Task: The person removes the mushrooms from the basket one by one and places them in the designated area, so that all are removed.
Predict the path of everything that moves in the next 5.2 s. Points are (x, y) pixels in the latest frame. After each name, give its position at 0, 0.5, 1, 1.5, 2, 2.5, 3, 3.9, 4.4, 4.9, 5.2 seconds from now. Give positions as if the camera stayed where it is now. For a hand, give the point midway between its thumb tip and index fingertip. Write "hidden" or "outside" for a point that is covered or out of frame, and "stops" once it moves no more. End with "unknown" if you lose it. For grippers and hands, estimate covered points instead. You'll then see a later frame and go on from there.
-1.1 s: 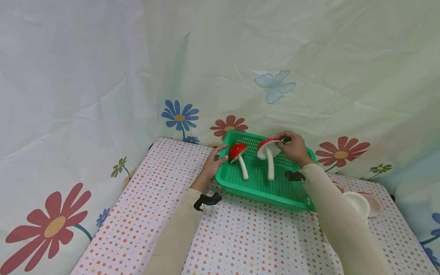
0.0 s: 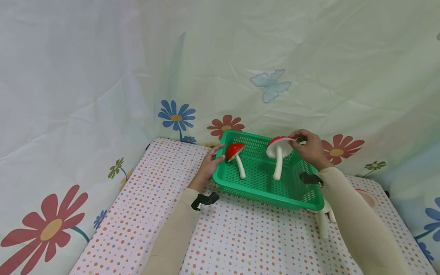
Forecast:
red-capped toy mushroom: (279, 152) (289, 156) (306, 162) (315, 165) (328, 167) (341, 175) (355, 184) (377, 199) (387, 207) (387, 211) (384, 210)
right hand: (299, 140) (309, 144) (325, 149) (336, 151) (349, 155) (363, 162) (379, 172) (399, 185) (415, 196) (418, 202) (414, 207)

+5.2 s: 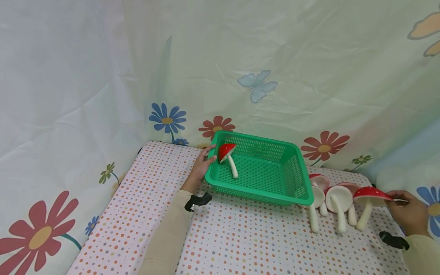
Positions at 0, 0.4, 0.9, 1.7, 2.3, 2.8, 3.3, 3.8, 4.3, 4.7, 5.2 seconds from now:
right hand: (399, 197) (396, 203) (398, 201) (385, 187) (344, 165) (317, 155) (294, 149) (273, 146) (256, 148) (247, 149) (243, 147)

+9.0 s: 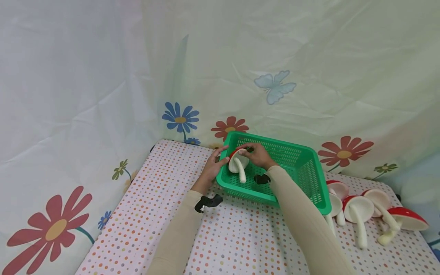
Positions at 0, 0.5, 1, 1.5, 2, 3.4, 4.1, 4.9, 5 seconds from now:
red-capped toy mushroom: (239, 162) (239, 160) (247, 158) (259, 157) (262, 158) (313, 163) (347, 181) (355, 203) (356, 204)
right hand: (247, 151) (248, 148) (256, 145) (270, 145) (274, 146) (327, 148) (365, 167) (374, 193) (375, 196)

